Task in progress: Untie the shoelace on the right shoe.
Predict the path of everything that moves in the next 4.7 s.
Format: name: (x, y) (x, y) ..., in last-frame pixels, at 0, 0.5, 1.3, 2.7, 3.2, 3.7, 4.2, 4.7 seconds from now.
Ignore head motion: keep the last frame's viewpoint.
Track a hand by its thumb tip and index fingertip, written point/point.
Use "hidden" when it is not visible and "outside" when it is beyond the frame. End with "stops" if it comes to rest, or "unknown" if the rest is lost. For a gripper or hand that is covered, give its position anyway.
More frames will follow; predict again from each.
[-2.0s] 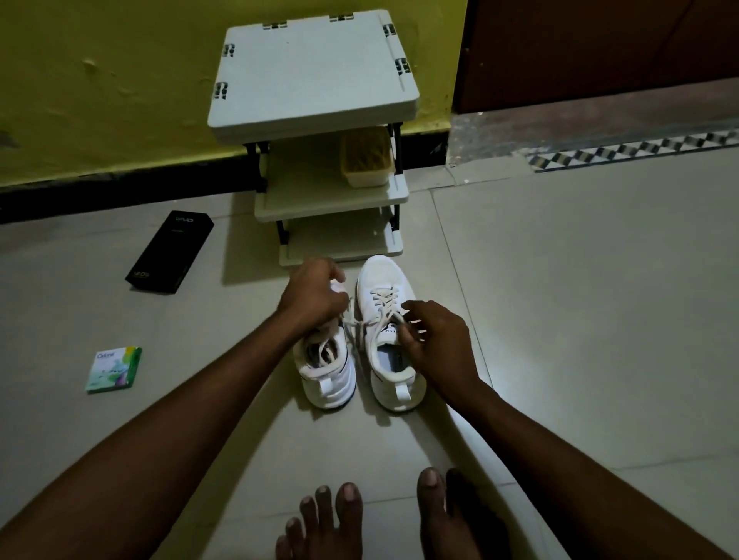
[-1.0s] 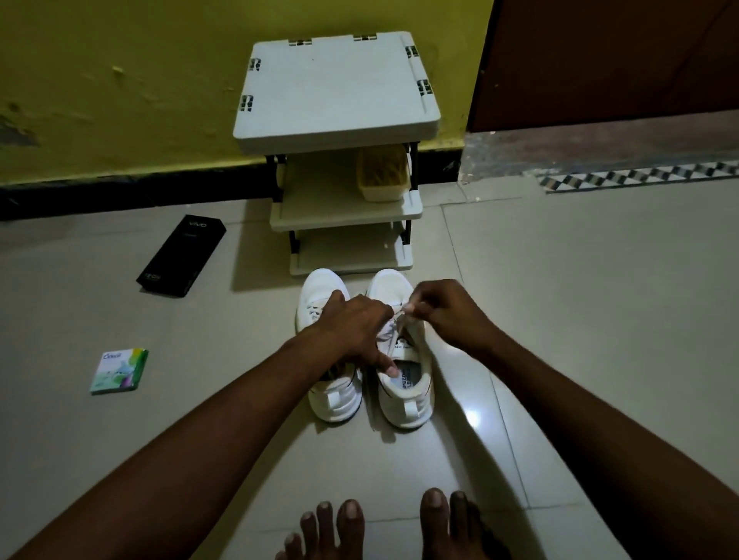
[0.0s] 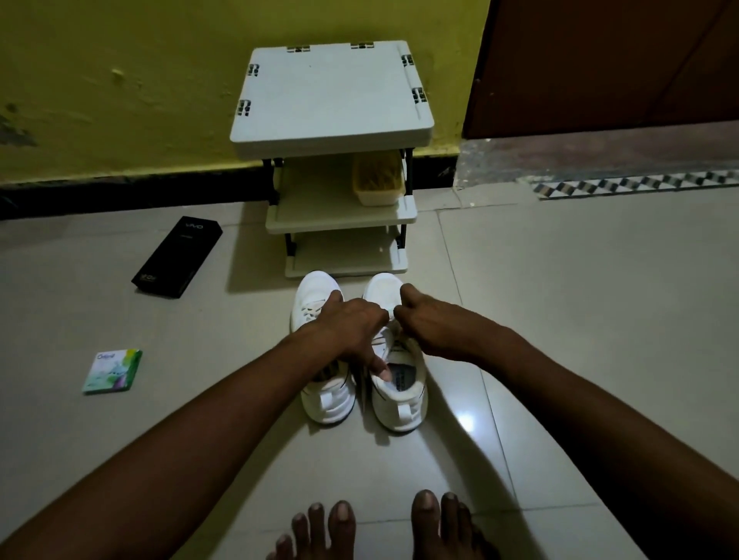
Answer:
white shoelace: (390, 328) (397, 327) (407, 330) (392, 328) (386, 325) (389, 327) stops
left hand: (391, 374)/(377, 331) (392, 376)/(376, 332) (394, 369)/(385, 319) (383, 322)/(390, 311) (392, 368)/(373, 327) (391, 373)/(385, 321) (394, 374)/(377, 329) (396, 372)/(375, 333)
right hand: (406, 327)/(407, 323) (410, 334)/(406, 319) (440, 317)/(447, 310) (405, 336)/(415, 339) (403, 323)/(401, 323) (404, 329)/(403, 332) (401, 314)/(402, 325) (407, 322)/(406, 307)

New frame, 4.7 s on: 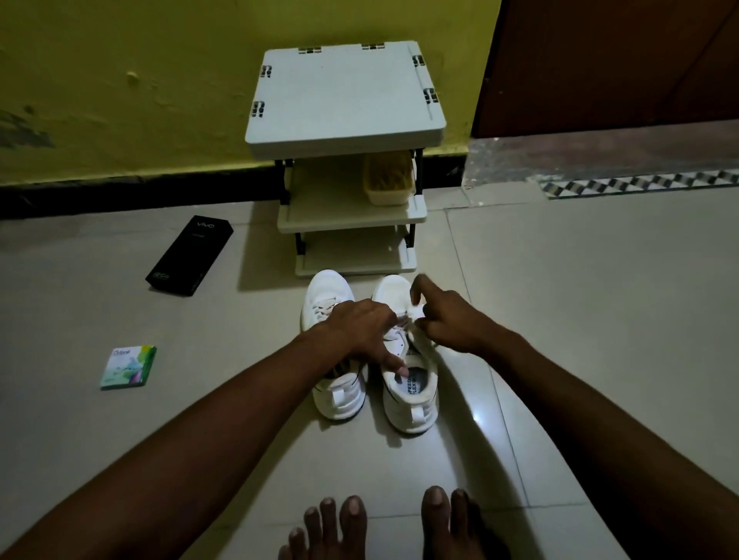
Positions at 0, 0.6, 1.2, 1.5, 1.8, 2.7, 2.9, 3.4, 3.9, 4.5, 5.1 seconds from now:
white shoelace: (404, 323) (429, 317) (411, 322) (431, 326) (409, 326) (408, 322) (427, 330) (419, 331) (409, 322) (410, 327) (406, 319)
left hand: (407, 370)/(385, 331) (404, 370)/(390, 323) (408, 372)/(387, 330) (406, 372)/(390, 326) (406, 373)/(392, 323) (396, 335)/(383, 336) (390, 331)/(373, 327) (408, 336)/(405, 331) (394, 314)/(388, 317) (399, 325)/(405, 326) (404, 318)/(398, 316)
right hand: (418, 321)/(417, 306) (463, 289)/(472, 278) (426, 310)/(420, 312) (465, 265)/(462, 273) (430, 336)/(429, 336) (429, 308)/(426, 325) (481, 300)/(473, 305) (427, 343)/(433, 331) (426, 351)/(433, 358) (425, 350)/(426, 355) (420, 357)/(425, 363)

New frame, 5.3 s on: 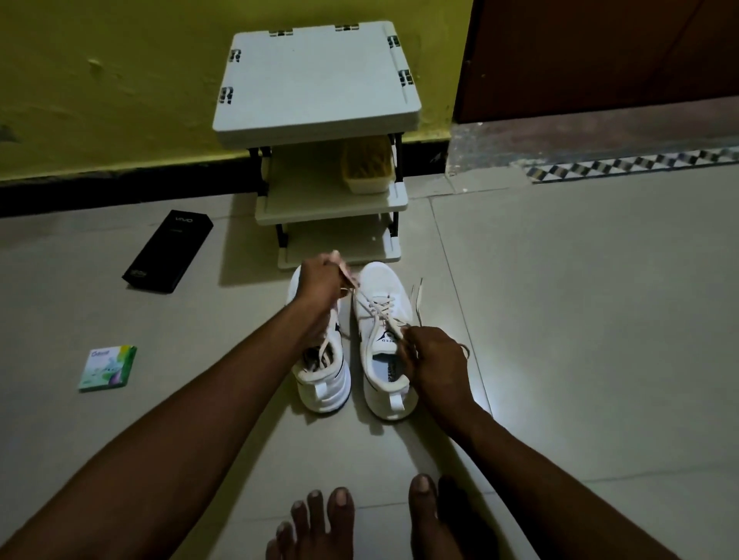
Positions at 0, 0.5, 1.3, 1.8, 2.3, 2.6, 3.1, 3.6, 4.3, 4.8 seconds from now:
white shoelace: (373, 301) (382, 311) (373, 314) (379, 311) (380, 310) (367, 305) (382, 307) (378, 311) (390, 304) (385, 311)
left hand: (336, 255)/(348, 268) (381, 321)/(365, 317) (353, 266)/(358, 269) (364, 298)/(369, 299) (378, 311)/(368, 309) (344, 270)/(332, 269) (379, 355)/(370, 300) (379, 356)/(364, 314) (384, 354)/(358, 317) (383, 360)/(359, 320)
right hand: (403, 345)/(409, 351) (401, 346)/(403, 346) (404, 346)/(407, 350) (403, 346)/(408, 350) (403, 345)/(406, 347) (404, 344)/(409, 346) (396, 305)/(389, 301) (389, 311)/(386, 313) (406, 293)/(411, 290) (395, 312)/(393, 312)

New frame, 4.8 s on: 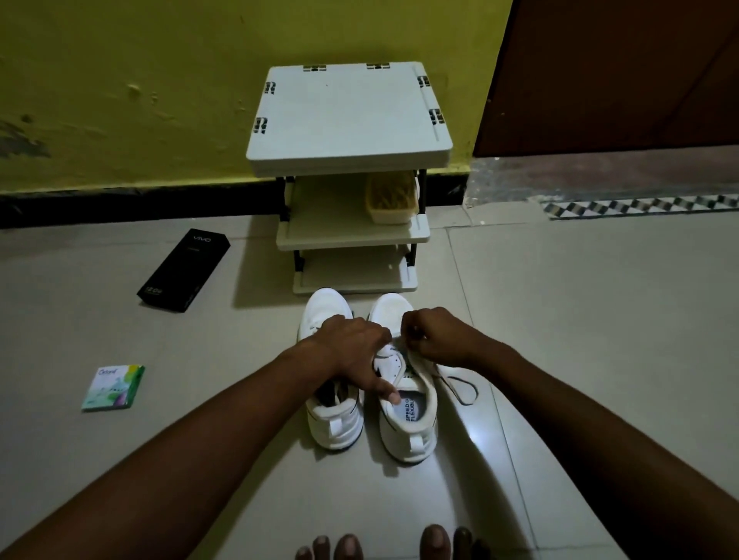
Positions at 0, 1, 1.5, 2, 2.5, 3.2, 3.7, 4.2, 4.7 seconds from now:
white shoelace: (403, 344) (428, 333) (415, 352) (435, 343) (443, 331) (422, 345) (401, 344) (401, 340) (398, 324)
left hand: (401, 397)/(375, 352) (405, 398)/(376, 352) (403, 399)/(376, 352) (404, 400)/(377, 353) (403, 401)/(377, 354) (402, 362)/(398, 355) (377, 324)/(374, 331) (379, 293)/(383, 309) (386, 272)/(389, 282)
right hand: (414, 345)/(411, 346) (451, 301)/(449, 322) (418, 353)/(429, 349) (467, 282)/(465, 294) (484, 258)/(485, 285) (413, 381)/(425, 371) (418, 382)/(415, 364) (422, 383)/(421, 366) (425, 395)/(422, 379)

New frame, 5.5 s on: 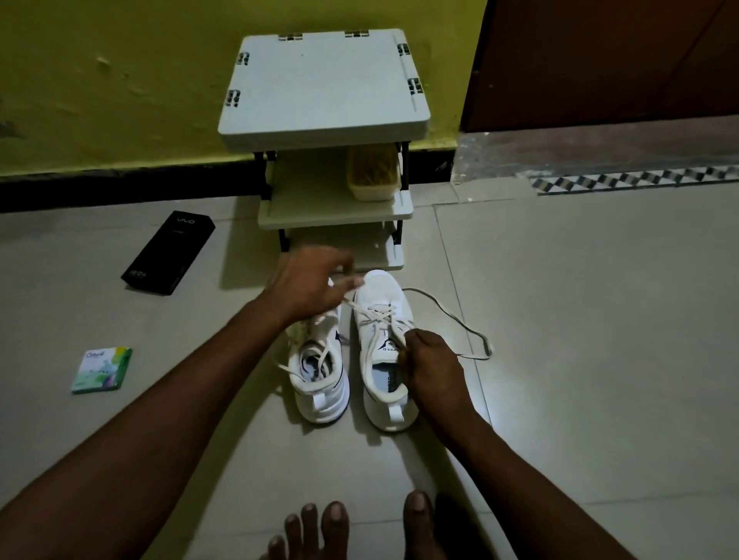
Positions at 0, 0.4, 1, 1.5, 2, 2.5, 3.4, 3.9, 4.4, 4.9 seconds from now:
white shoelace: (375, 313) (370, 313) (389, 317) (393, 313) (385, 311) (377, 312) (391, 308) (392, 312) (405, 302) (402, 309)
left hand: (366, 274)/(354, 277) (346, 296)/(348, 301) (385, 326)/(385, 325) (398, 319)/(395, 334) (358, 301)/(339, 282) (388, 361)/(375, 313) (391, 363)/(375, 306) (393, 364)/(377, 310) stops
right hand: (407, 359)/(404, 350) (404, 359)/(403, 358) (408, 354)/(405, 340) (411, 346)/(410, 354) (404, 349)/(409, 331) (384, 316)/(382, 309) (397, 295)/(396, 301) (402, 317)/(401, 314) (427, 273)/(425, 282) (423, 316)/(408, 296)

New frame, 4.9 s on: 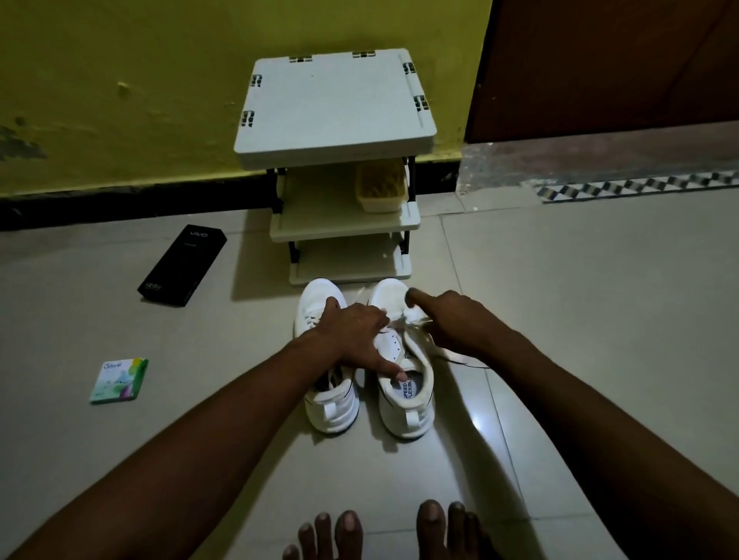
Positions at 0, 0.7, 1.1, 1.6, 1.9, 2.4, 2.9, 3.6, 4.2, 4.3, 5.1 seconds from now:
white shoelace: (411, 318) (419, 325) (428, 309) (413, 319) (410, 318) (404, 320) (423, 325) (415, 322) (407, 320) (408, 321) (397, 316)
left hand: (406, 375)/(386, 324) (406, 376)/(384, 326) (406, 375)/(384, 327) (407, 375)/(387, 320) (405, 372)/(386, 316) (406, 330)/(388, 323) (381, 329)/(370, 325) (399, 312)/(394, 310) (392, 311)/(391, 314) (396, 316)/(394, 309) (358, 252)/(363, 271)
right hand: (432, 324)/(417, 305) (444, 332)/(427, 323) (453, 257)/(444, 270) (430, 317)/(431, 316) (422, 327)/(433, 325) (413, 322)/(410, 329) (445, 298)/(450, 310) (414, 357)/(414, 342) (414, 358)/(402, 330) (414, 361)/(401, 331) (417, 365)/(404, 346)

